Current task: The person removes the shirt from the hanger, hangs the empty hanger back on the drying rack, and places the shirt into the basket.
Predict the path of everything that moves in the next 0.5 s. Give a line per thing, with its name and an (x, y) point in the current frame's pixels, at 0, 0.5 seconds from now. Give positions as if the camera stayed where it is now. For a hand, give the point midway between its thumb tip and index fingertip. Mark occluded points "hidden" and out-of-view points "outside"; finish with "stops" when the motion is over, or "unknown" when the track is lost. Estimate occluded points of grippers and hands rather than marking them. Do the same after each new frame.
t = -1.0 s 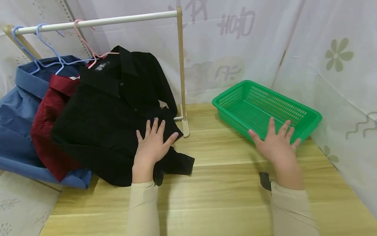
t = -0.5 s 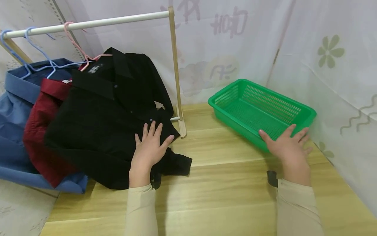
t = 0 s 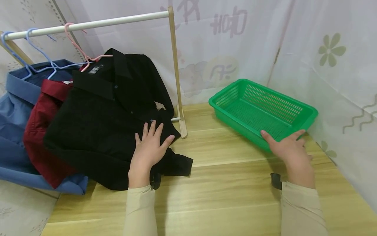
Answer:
left hand: (174, 130) (162, 120)
right hand: (292, 132) (282, 120)

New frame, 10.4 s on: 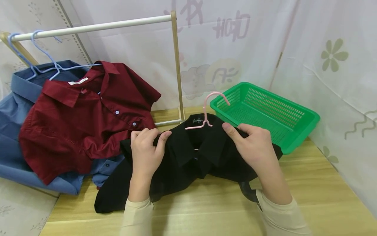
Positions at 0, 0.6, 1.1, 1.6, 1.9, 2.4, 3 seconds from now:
pink hanger: (206, 123) (215, 128) (219, 128) (215, 131) (217, 131) (222, 127) hidden
left hand: (170, 139) (180, 137) (165, 132) (152, 133) (149, 130) (160, 131) unknown

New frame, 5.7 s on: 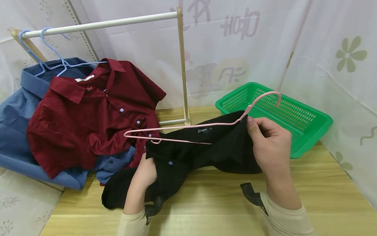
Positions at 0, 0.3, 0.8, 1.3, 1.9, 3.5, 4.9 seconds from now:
black shirt: (194, 153) (194, 154) (189, 162) (191, 165) (191, 168) (191, 167) (191, 163)
pink hanger: (241, 119) (239, 119) (211, 131) (204, 137) (203, 139) (162, 133) (113, 116)
left hand: (165, 151) (152, 144) (162, 137) (192, 145) (190, 147) (152, 141) (106, 133)
right hand: (254, 122) (252, 122) (228, 131) (223, 133) (211, 140) (224, 138) (241, 128)

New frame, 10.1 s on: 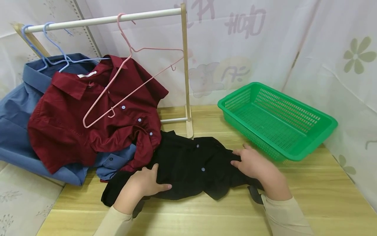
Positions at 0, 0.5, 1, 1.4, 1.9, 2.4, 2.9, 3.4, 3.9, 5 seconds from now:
black shirt: (187, 166) (187, 167) (191, 165) (192, 164) (189, 162) (197, 160) (206, 152) (210, 149) (201, 159) (202, 161)
left hand: (170, 176) (171, 177) (183, 177) (197, 174) (208, 184) (208, 180) (185, 158) (163, 154) (186, 164) (209, 152)
right hand: (239, 159) (236, 164) (232, 165) (218, 164) (215, 164) (234, 158) (251, 143) (265, 139) (243, 150) (226, 166)

